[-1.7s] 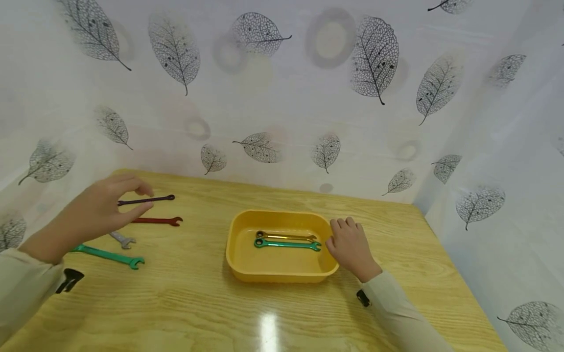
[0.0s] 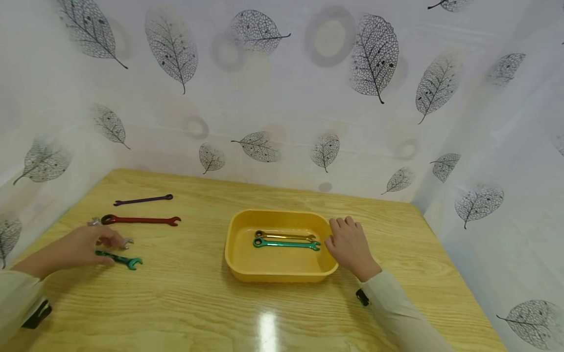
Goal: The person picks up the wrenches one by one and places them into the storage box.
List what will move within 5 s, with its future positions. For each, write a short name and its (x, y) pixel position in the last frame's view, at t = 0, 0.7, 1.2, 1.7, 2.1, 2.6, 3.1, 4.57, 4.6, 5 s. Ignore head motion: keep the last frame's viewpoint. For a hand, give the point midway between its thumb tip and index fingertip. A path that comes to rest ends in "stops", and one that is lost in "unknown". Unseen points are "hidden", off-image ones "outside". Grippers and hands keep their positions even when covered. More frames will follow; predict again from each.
green ratchet wrench: (107, 256) (108, 255) (111, 255) (117, 259) stops
left hand: (119, 258) (116, 262) (118, 262) (122, 264) (111, 264) (114, 264) (110, 264) (101, 264) stops

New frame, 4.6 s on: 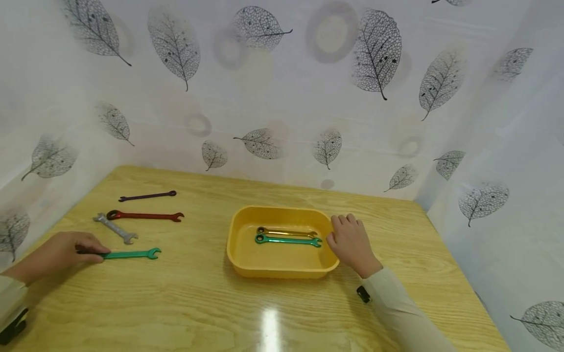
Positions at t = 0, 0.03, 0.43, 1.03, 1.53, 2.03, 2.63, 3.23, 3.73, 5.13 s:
green ratchet wrench: (120, 255) (120, 255) (120, 254) (124, 253) (125, 251) (129, 247) (136, 236) (150, 213) (171, 204) (242, 205)
left hand: (105, 259) (105, 259) (104, 261) (104, 261) (104, 258) (111, 251) (118, 241) (131, 220) (152, 209) (227, 209)

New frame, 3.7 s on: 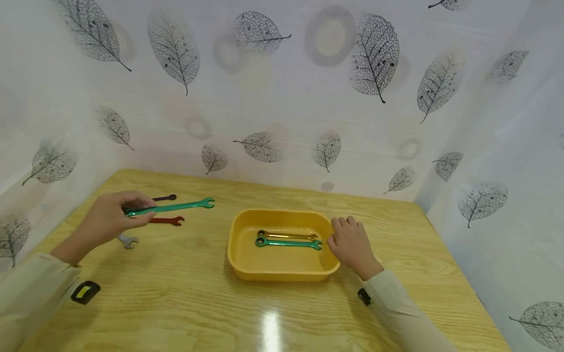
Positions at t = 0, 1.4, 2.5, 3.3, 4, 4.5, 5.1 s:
green ratchet wrench: (171, 207) (242, 208) (280, 216) (288, 228) (294, 234) (297, 238) (300, 240)
left hand: (153, 213) (227, 212) (264, 219) (274, 228) (284, 234) (288, 237) (290, 240)

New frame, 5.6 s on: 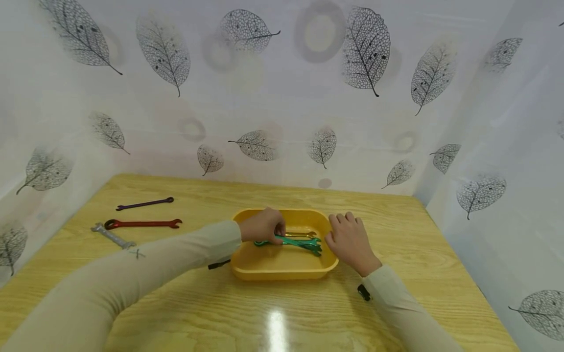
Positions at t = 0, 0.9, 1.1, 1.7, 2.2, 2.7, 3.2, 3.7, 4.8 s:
green ratchet wrench: (295, 242) (292, 245) (291, 247) (287, 249) stops
left hand: (283, 242) (279, 245) (279, 247) (277, 250) (277, 253) (277, 253) (278, 254) (279, 253) (280, 233)

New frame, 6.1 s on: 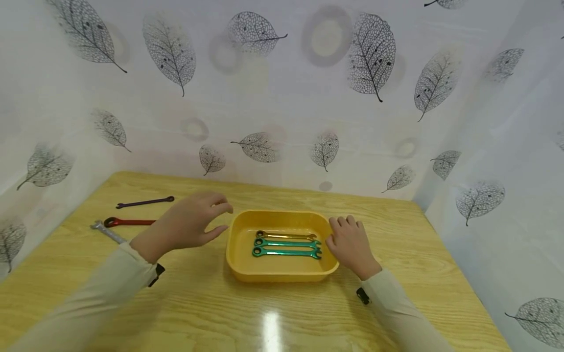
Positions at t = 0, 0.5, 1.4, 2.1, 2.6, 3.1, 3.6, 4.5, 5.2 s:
silver open-end wrench: (112, 235) (112, 235) (112, 235) (112, 235) (115, 235) (117, 236) (125, 241) (136, 245) (134, 246)
left hand: (228, 222) (184, 218) (129, 233) (123, 239) (121, 244) (122, 244) (131, 249) (143, 251) (122, 250)

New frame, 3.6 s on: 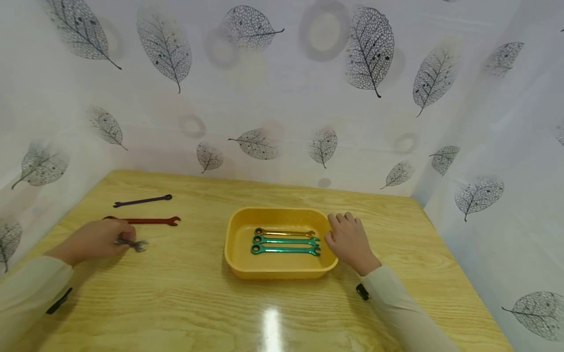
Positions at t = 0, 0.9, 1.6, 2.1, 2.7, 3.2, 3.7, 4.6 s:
silver open-end wrench: (123, 241) (133, 244) (132, 245) (132, 246) stops
left hand: (128, 248) (141, 250) (120, 249) (123, 253) stops

